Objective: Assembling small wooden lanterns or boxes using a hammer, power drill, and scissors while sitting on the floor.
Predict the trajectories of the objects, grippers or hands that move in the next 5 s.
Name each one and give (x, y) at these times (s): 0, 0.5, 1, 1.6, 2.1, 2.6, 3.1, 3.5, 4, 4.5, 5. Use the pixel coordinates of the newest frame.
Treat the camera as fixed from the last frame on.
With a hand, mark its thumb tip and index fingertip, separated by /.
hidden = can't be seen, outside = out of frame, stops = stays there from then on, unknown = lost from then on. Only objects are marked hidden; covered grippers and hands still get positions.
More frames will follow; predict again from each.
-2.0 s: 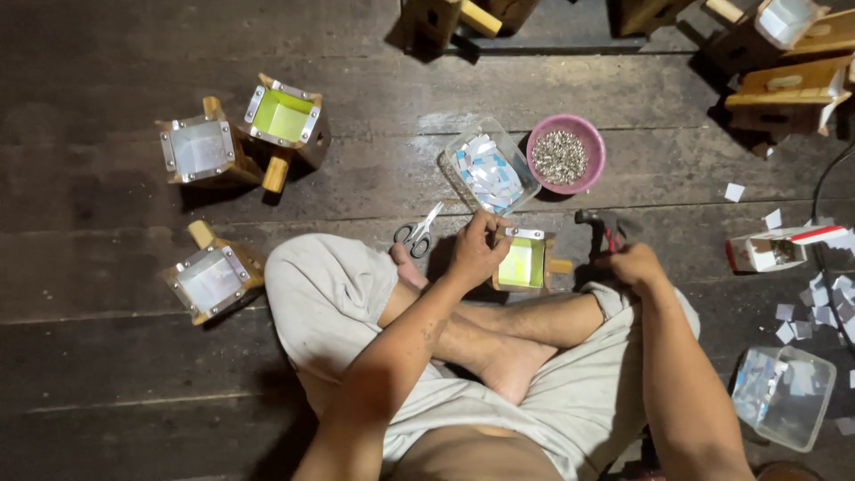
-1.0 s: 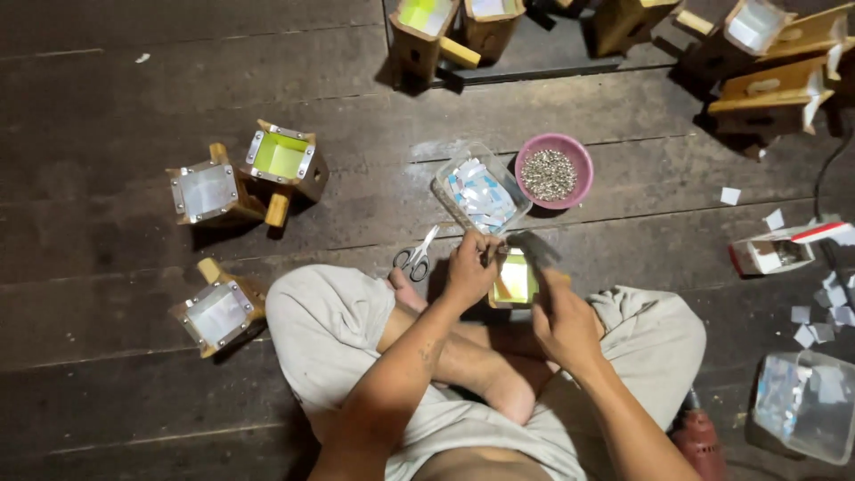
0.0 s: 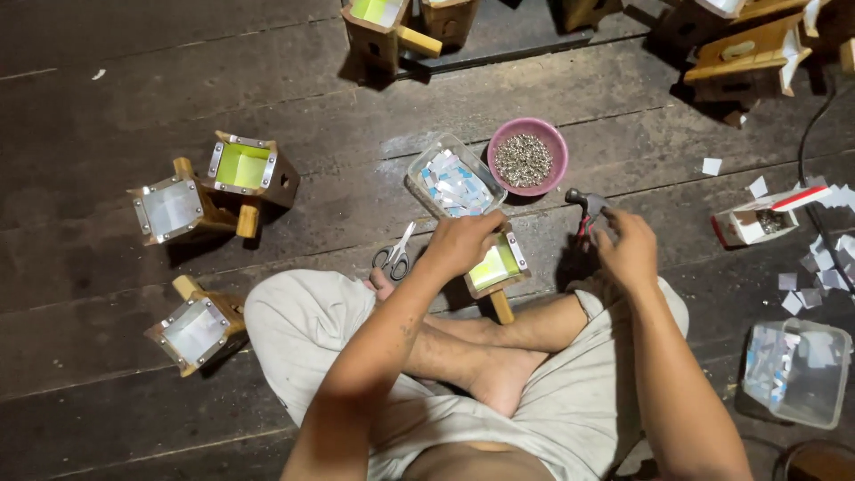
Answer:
red power drill: hidden hidden hidden hidden hidden hidden hidden (695, 435) (755, 453) (755, 283) (633, 252)
small white and blue metal strip: hidden hidden (500, 211) (490, 236) (486, 231) (490, 234) (498, 238) (492, 234) (493, 235) (502, 242) (501, 247)
left hand: (491, 242)/(498, 226) (462, 245)/(471, 234) (477, 245)/(476, 229) (470, 237)/(474, 224) (479, 247)/(488, 228) (484, 244)/(491, 224) (487, 245)/(494, 222) (482, 248)/(487, 222) (483, 247)/(492, 211) (495, 252)/(498, 224) (500, 254)/(503, 229)
right hand: (594, 236)/(606, 219) (479, 194)/(476, 195) (508, 218)/(512, 213) (511, 258)/(498, 246) (506, 237)/(501, 229) (502, 241)/(503, 233) (563, 273)/(582, 242) (693, 454)/(700, 456) (762, 470)/(725, 450) (768, 360)/(788, 295) (648, 300)/(651, 211)

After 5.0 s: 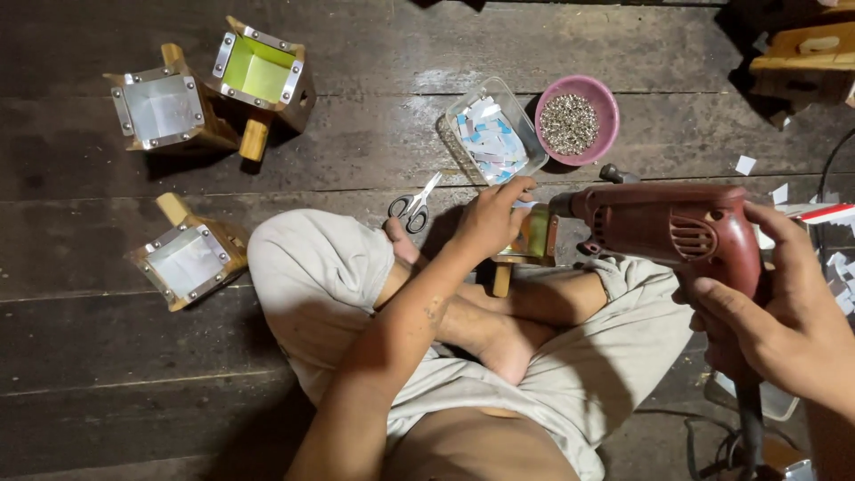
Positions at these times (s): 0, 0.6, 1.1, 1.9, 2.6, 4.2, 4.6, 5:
red power drill: (675, 234) (673, 230) (660, 231) (635, 228) (631, 235) (607, 234) (673, 369) (693, 411)
left hand: (522, 213)/(532, 186) (523, 211)/(527, 192) (522, 212)/(528, 196) (520, 210)/(527, 195) (504, 209)/(520, 177) (516, 193)/(524, 184) (527, 210)/(521, 185) (520, 205)/(519, 183)
right hand: (710, 295)/(740, 202) (703, 292)/(733, 202) (693, 291)/(725, 205) (678, 286)/(710, 193) (669, 293)/(697, 205) (653, 292)/(691, 204) unknown

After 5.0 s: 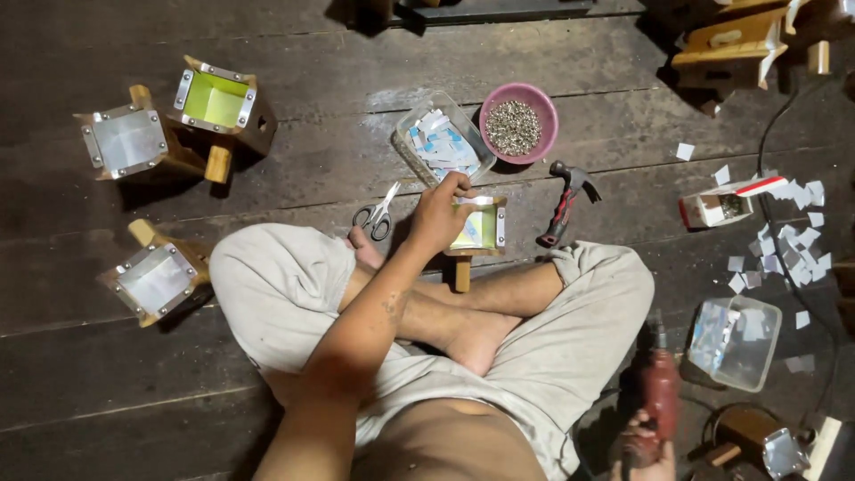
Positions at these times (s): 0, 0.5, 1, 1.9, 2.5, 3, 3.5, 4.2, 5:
wooden box with green lining: (477, 227) (476, 234) (477, 231) (486, 231) (490, 233) (494, 234) (491, 235) (486, 235) (484, 233)
claw hammer with red and black handle: (565, 202) (565, 202) (565, 202) (565, 202) (565, 202) (565, 202) (565, 202) (592, 199) (512, 224)
red power drill: (655, 394) (586, 400) stops
left hand: (472, 210)/(468, 189) (471, 215)/(468, 196) (473, 215)/(469, 197) (483, 212)/(479, 197) (484, 214)/(483, 199) (487, 214)/(484, 200) (487, 215)/(484, 202) (483, 215)/(479, 202) (474, 210)/(473, 198)
right hand: (671, 428)/(654, 396) (621, 235)/(634, 214) (516, 151)/(516, 146) (527, 209)/(535, 188) (537, 201)/(550, 186) (523, 220)/(534, 201) (514, 207)/(522, 196) (588, 210)/(596, 213) (515, 255)/(529, 238)

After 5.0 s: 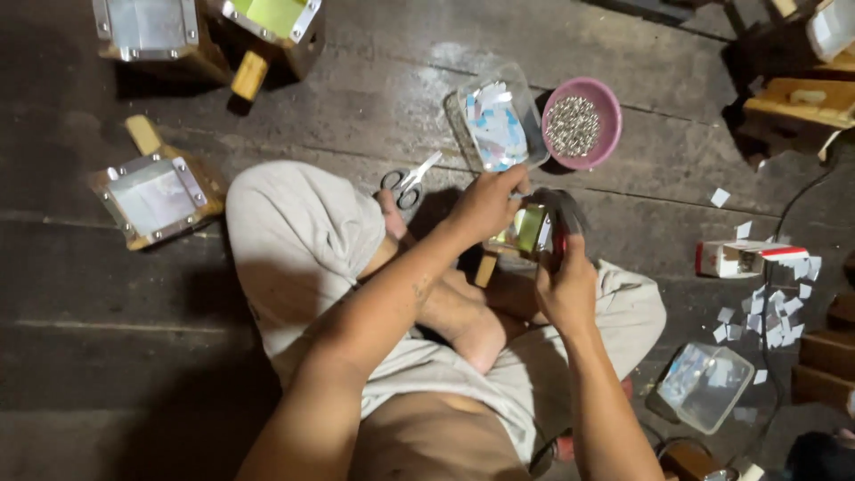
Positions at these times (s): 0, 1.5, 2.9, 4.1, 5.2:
wooden box with green lining: (521, 231) (509, 225) (513, 226) (513, 224) (508, 217)
claw hammer with red and black handle: (564, 232) (602, 219) (602, 219) (614, 244) (623, 216)
left hand: (516, 203)/(521, 192) (501, 201)/(504, 183) (501, 201)/(500, 182) (497, 199)/(496, 182) (494, 191)/(488, 170)
right hand: (545, 259)/(564, 246) (560, 130)/(558, 127) (513, 198)/(515, 190) (565, 265)/(614, 235) (585, 237)/(622, 207)

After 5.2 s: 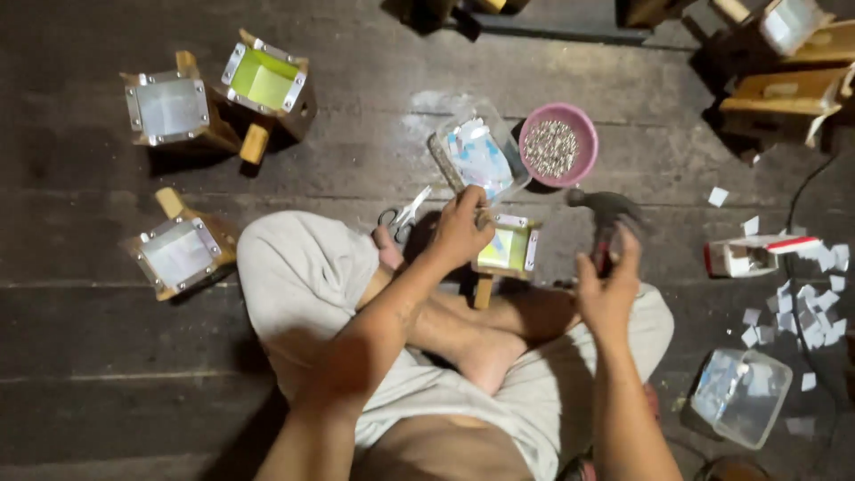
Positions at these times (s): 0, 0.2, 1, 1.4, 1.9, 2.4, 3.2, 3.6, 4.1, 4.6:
wooden box with green lining: (506, 247) (502, 244) (498, 251) (500, 250) (506, 253) (507, 254) (511, 250) (512, 256) (517, 257) (523, 266)
claw hammer with red and black handle: (607, 234) (617, 237) (571, 254) stops
red power drill: (647, 408) (647, 408) (647, 408) (647, 408) (647, 408) (647, 408) (649, 434) (683, 446) (839, 382) (657, 276)
small white and blue metal strip: (510, 220) (513, 221) hidden hidden hidden hidden (538, 252) (536, 259) (541, 257) hidden
small white and blue metal strip: (500, 246) (500, 246) (503, 241) (505, 239) (505, 220) (509, 223) (522, 222) (524, 229) stops
left hand: (490, 224)/(482, 206) (493, 219)/(493, 195) (481, 234)/(477, 212) (487, 232)/(484, 213) (498, 230)/(504, 205) (504, 227)/(510, 204) (520, 228)/(521, 212) (518, 232)/(517, 216) (520, 235)/(520, 220) (529, 240)/(529, 225)
right hand: (583, 259)/(613, 227) (602, 241)/(625, 225) (493, 242)/(496, 235) (514, 247)/(512, 245) (519, 230)/(514, 229) (525, 230)/(529, 224) (643, 455)/(659, 471) (682, 476)/(677, 445) (828, 468)/outside (683, 346)/(723, 263)

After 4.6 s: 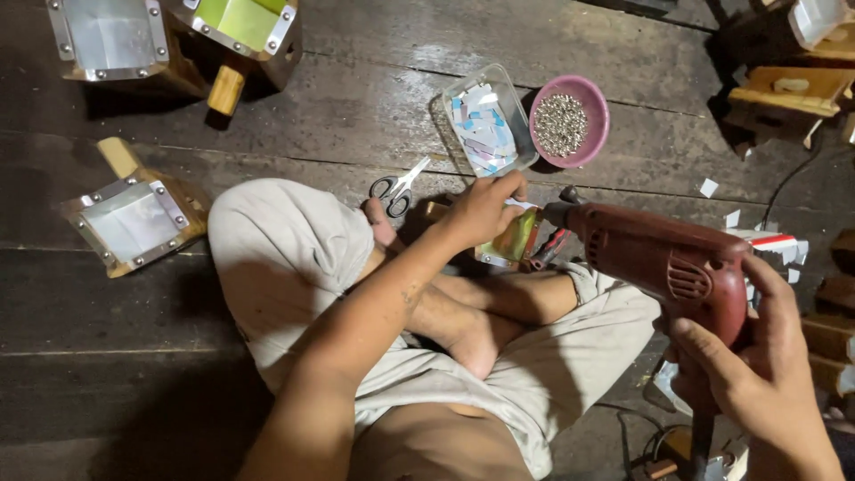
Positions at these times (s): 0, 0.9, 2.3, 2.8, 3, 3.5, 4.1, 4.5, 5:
wooden box with green lining: (509, 238) (510, 239) (511, 239) (516, 243) (518, 240) (516, 240) (507, 232) (513, 228) (513, 218)
red power drill: (668, 265) (659, 257) (647, 243) (633, 238) (634, 236) (628, 238) (598, 229) (722, 262) hidden
small white and blue metal strip: hidden hidden (530, 241) (536, 244) (538, 242) (536, 242) (528, 235) (535, 234) (536, 224)
small white and blue metal strip: (524, 204) (526, 207) (521, 205) hidden hidden hidden hidden (522, 199) (528, 187)
left hand: (517, 209)/(520, 194) (520, 210)/(521, 199) (512, 209)/(512, 187) (519, 210)/(510, 185) (517, 210)/(513, 185) (517, 202)/(513, 190) (505, 170)/(509, 189) (516, 203)/(510, 182) (521, 196)/(519, 175)
right hand: (686, 336)/(737, 255) (687, 330)/(738, 243) (685, 318)/(733, 231) (674, 310)/(716, 227) (675, 307)/(719, 225) (677, 298)/(716, 217) (648, 291)/(689, 198) (730, 317)/(731, 282) unknown

